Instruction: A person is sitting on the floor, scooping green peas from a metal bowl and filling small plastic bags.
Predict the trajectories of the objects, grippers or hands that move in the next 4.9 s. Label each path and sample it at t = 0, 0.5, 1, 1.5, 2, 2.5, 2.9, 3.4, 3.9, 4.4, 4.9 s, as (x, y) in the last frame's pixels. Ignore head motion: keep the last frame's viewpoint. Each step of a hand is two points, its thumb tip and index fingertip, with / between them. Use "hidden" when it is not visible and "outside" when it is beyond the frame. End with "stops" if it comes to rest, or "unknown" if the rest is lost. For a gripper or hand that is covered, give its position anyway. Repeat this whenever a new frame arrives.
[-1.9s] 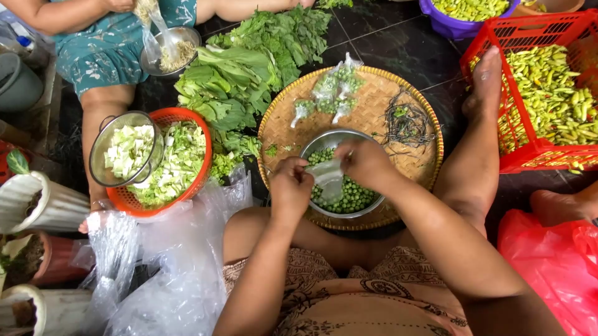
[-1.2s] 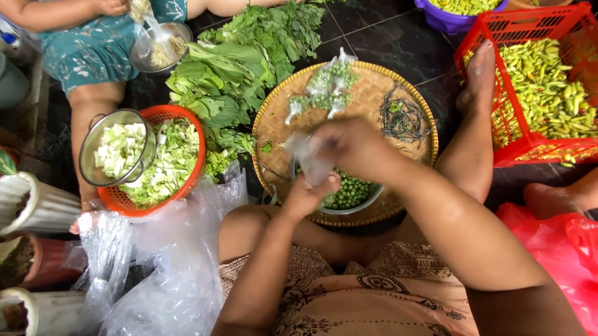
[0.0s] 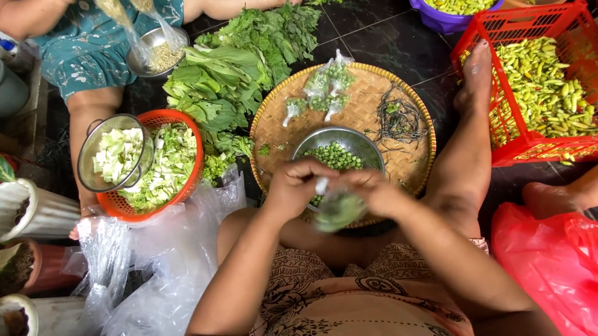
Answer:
small clear plastic bag of peas: (336, 207) (324, 172) (318, 177) (314, 183) (321, 197) (330, 205) (351, 181) hidden hidden hidden hidden
left hand: (330, 179)/(334, 173) (315, 188)/(321, 184) (323, 197)/(324, 193) (323, 199)/(326, 199) (331, 206)/(326, 177) (335, 212)/(340, 195) (341, 214)/(321, 181) (227, 195)/(221, 189) (196, 196)/(192, 189) (254, 177)/(243, 184) (306, 185)/(307, 182)
right hand: (345, 185)/(333, 185) (325, 189)/(330, 185) (332, 194)/(335, 193) (329, 197)/(327, 194) (326, 199)/(326, 198) (328, 213)/(330, 216) (353, 158)/(346, 160) (338, 190)/(338, 184) (357, 209)/(357, 200) (350, 222)/(348, 212) (346, 185)/(330, 184)

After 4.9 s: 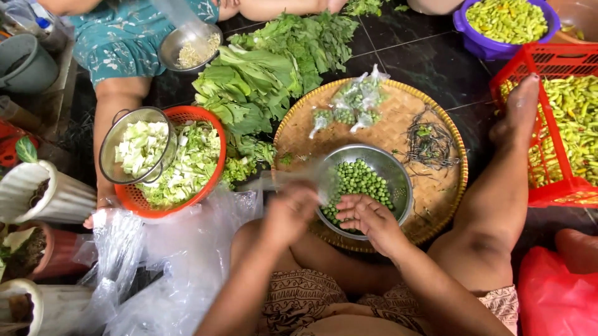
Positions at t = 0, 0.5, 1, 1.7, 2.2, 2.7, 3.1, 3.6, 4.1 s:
small clear plastic bag of peas: (304, 180) (345, 217) (341, 205) (341, 213) (336, 206) (338, 203) (325, 208) (316, 189) (332, 185)
left hand: (319, 199)/(321, 196) (358, 235)/(351, 227) (343, 220)/(345, 219) (333, 220)/(330, 222) (321, 211)/(320, 204) (334, 221)/(331, 214) (324, 213)/(325, 177) (311, 199)/(307, 176) (338, 198)/(330, 176)
right hand: (360, 202)/(342, 198) (348, 221)/(352, 227) (354, 224)/(349, 213) (351, 223)/(349, 224) (351, 211)/(349, 197) (339, 226)/(343, 221) (340, 215)/(327, 206) (338, 203)/(330, 190) (355, 176)/(347, 167)

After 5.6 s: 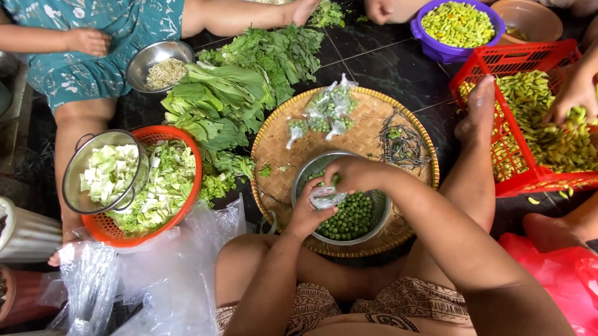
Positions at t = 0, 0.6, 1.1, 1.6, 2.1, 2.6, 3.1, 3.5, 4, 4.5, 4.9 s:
small clear plastic bag of peas: (325, 197) (323, 198) (328, 195) (325, 192) (320, 191) (321, 192) (318, 198) (315, 220) (331, 228) (341, 221) (361, 203)
left hand: (340, 209)/(326, 180) (339, 209)/(327, 188) (336, 206)/(321, 175) (334, 205)/(315, 172) (334, 201)/(313, 171) (303, 186)/(304, 179) (309, 183)/(312, 178) (334, 218)/(318, 183) (336, 218)/(326, 225) (325, 225)/(325, 222) (343, 190)/(344, 201)
right hand: (342, 187)/(327, 185) (329, 190)/(319, 199) (354, 215)/(346, 198) (347, 179)/(339, 171) (334, 185)/(332, 180) (330, 177)/(334, 170) (317, 215)/(319, 185) (320, 217)/(308, 212) (357, 207)/(339, 199) (378, 216)/(371, 229) (341, 219)/(330, 225)

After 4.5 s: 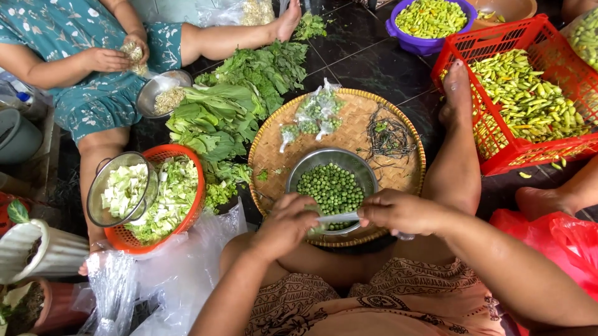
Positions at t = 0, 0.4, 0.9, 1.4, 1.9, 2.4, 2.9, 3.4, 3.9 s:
small clear plastic bag of peas: (335, 220) (349, 201) (328, 235) (319, 202) (322, 226) (321, 219) (340, 255) (342, 238) (291, 133)
left hand: (318, 224)/(318, 221) (324, 189)/(325, 198) (319, 221)/(325, 215) (315, 226)/(316, 216) (317, 234)/(325, 228) (325, 223)/(325, 225) (327, 231)/(334, 230) (338, 239)/(334, 235) (153, 230)/(127, 226)
right hand: (365, 212)/(361, 225) (329, 217)/(320, 223) (327, 214)/(326, 212) (320, 230)/(322, 225) (327, 224)/(328, 222) (326, 222)/(329, 223) (331, 230)/(329, 227) (328, 218)/(325, 213) (311, 158)/(306, 149)

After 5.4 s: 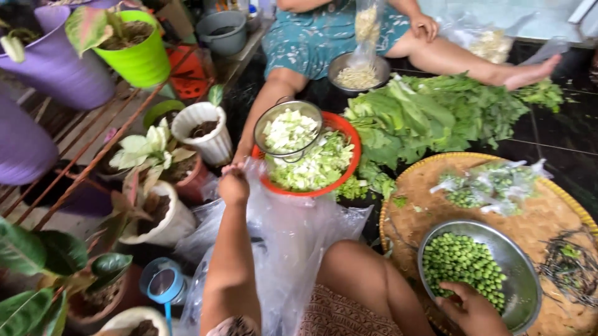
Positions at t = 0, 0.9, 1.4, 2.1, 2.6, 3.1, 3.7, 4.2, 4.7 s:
small clear plastic bag of peas: (245, 177) (494, 273) (476, 290) (466, 285) (461, 285) (465, 288) (448, 286) (435, 262) (436, 260)
left hand: (241, 171)/(240, 176) (419, 267)/(423, 263) (456, 279)/(447, 294) (457, 313)/(451, 309) (448, 295)/(447, 295) (437, 285)/(437, 278) (460, 309)/(459, 293) (428, 261)/(441, 242) (430, 263)/(437, 241)
right hand: (441, 305)/(443, 289) (545, 294)/(594, 288) (460, 300)/(466, 296) (478, 315)/(470, 301) (476, 305)/(473, 301) (464, 308)/(462, 309) (451, 304)/(456, 298) (480, 284)/(483, 266) (459, 287)/(456, 276)

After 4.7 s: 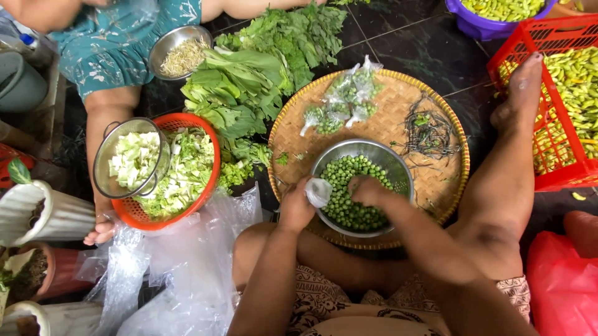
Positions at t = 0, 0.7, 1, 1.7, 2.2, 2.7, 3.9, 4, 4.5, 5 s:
small clear plastic bag of peas: (318, 192) (343, 181) (336, 185) (340, 189) (343, 192) (351, 176) (355, 159) (355, 167) (348, 195) (351, 236)
left hand: (315, 198)/(311, 176) (355, 191)/(339, 161) (349, 192)/(334, 166) (353, 192)/(338, 167) (357, 201)/(337, 167) (349, 195)/(345, 181) (342, 198)/(348, 196) (347, 193)/(346, 207) (332, 186)/(336, 195) (353, 208)/(355, 214)
right hand: (353, 198)/(348, 190) (358, 168)/(346, 169) (363, 193)/(364, 175) (350, 187)/(340, 183) (357, 163)/(347, 159) (362, 163)/(365, 147) (430, 115)/(434, 104) (395, 158)/(363, 130) (382, 183)/(380, 201) (368, 202)/(363, 205)

